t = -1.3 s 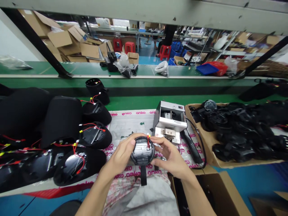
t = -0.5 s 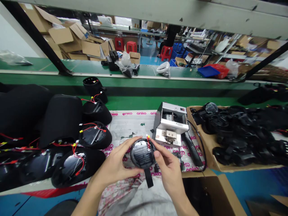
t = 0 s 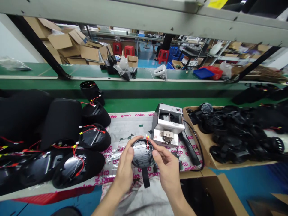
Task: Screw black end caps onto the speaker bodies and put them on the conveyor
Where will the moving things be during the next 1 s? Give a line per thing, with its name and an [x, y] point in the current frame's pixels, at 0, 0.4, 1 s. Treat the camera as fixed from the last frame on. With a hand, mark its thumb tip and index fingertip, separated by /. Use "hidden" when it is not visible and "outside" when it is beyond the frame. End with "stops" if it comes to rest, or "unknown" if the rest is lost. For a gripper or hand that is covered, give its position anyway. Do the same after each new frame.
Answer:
left hand: [129, 145]/[140, 138] [142, 137]/[147, 140] [143, 137]/[152, 145]
right hand: [153, 150]/[150, 143] [154, 152]/[150, 147] [188, 137]/[188, 137]

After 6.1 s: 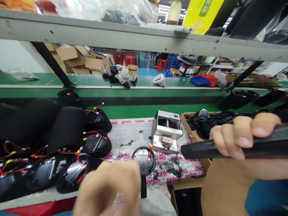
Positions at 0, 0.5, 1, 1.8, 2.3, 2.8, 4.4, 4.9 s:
black electric screwdriver: hidden hidden [206, 137] [180, 136] hidden hidden hidden [180, 166]
left hand: [144, 166]/[144, 158] [150, 179]/[152, 158] [153, 178]/[154, 156] [149, 170]/[148, 152] [150, 140]/[152, 151] [136, 145]/[147, 148] [155, 172]/[137, 148] [152, 170]/[137, 148]

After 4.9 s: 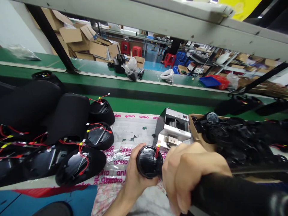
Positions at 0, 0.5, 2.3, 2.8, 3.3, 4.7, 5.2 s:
black cylindrical speaker with strapped end cap: [149, 163] [151, 166] [149, 164] [148, 162] [137, 140] [136, 96] [136, 96]
black electric screwdriver: [227, 193] [269, 169] [151, 174] [175, 193] hidden hidden [190, 160]
black cylindrical speaker body with red wires: [81, 166] [81, 166] [81, 166] [81, 166] [81, 166] [80, 167] [110, 163]
left hand: [156, 170]/[142, 146] [153, 186]/[143, 152] [149, 178]/[145, 167] [147, 177]/[145, 166] [138, 146]/[128, 136] [90, 167]/[78, 152] unknown

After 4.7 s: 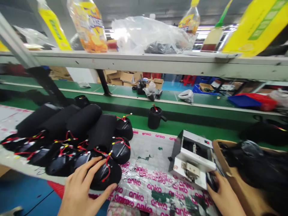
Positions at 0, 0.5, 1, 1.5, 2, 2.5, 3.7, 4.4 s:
black cylindrical speaker body with red wires: [104, 174] [127, 177] [151, 181] [151, 180] [151, 178] [154, 178] [154, 175] [156, 177]
black round end cap with strap: hidden hidden outside [170, 202] [185, 196] [178, 180] [177, 181] [176, 181]

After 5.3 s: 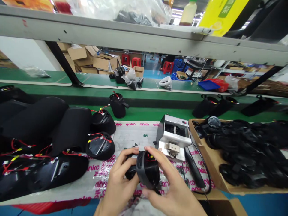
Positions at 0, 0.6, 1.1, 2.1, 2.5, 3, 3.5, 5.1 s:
black electric screwdriver: [194, 169] [194, 169] [194, 169] [194, 169] [194, 169] [194, 169] [194, 169] [255, 168]
black cylindrical speaker body with red wires: [133, 170] [132, 170] [133, 167] [138, 168] [138, 166] [140, 164] stops
black round end cap with strap: [148, 170] [139, 170] [145, 168] [142, 166] [139, 163] stops
left hand: [138, 165]/[142, 165] [130, 162]/[134, 153] [123, 163]/[125, 154] [138, 171]/[129, 153] [126, 162]/[129, 147] [128, 159]/[131, 148] [126, 157]/[131, 151] [143, 143]/[151, 156]
right hand: [146, 190]/[147, 150] [130, 195]/[147, 156] [141, 198]/[154, 151] [135, 193]/[152, 151] [137, 182]/[148, 145] [149, 166]/[152, 151] [147, 169]/[149, 158] outside/[249, 162]

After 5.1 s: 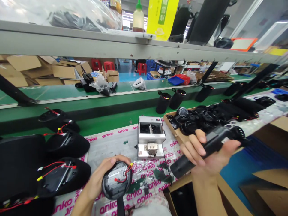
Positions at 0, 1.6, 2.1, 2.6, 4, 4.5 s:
black electric screwdriver: [205, 149] [83, 171] [136, 151] [170, 139] hidden hidden
black cylindrical speaker body with red wires: [117, 181] [119, 184] [116, 184] [120, 198] [123, 192] hidden
black round end cap with strap: [117, 179] [120, 181] [116, 182] [121, 196] [124, 190] hidden
left hand: [116, 155]/[129, 165] [118, 159]/[131, 164] [116, 158]/[128, 165] [121, 171]/[136, 180] [111, 178]/[131, 165] unknown
right hand: [241, 139]/[202, 145] [115, 162]/[96, 176] unknown

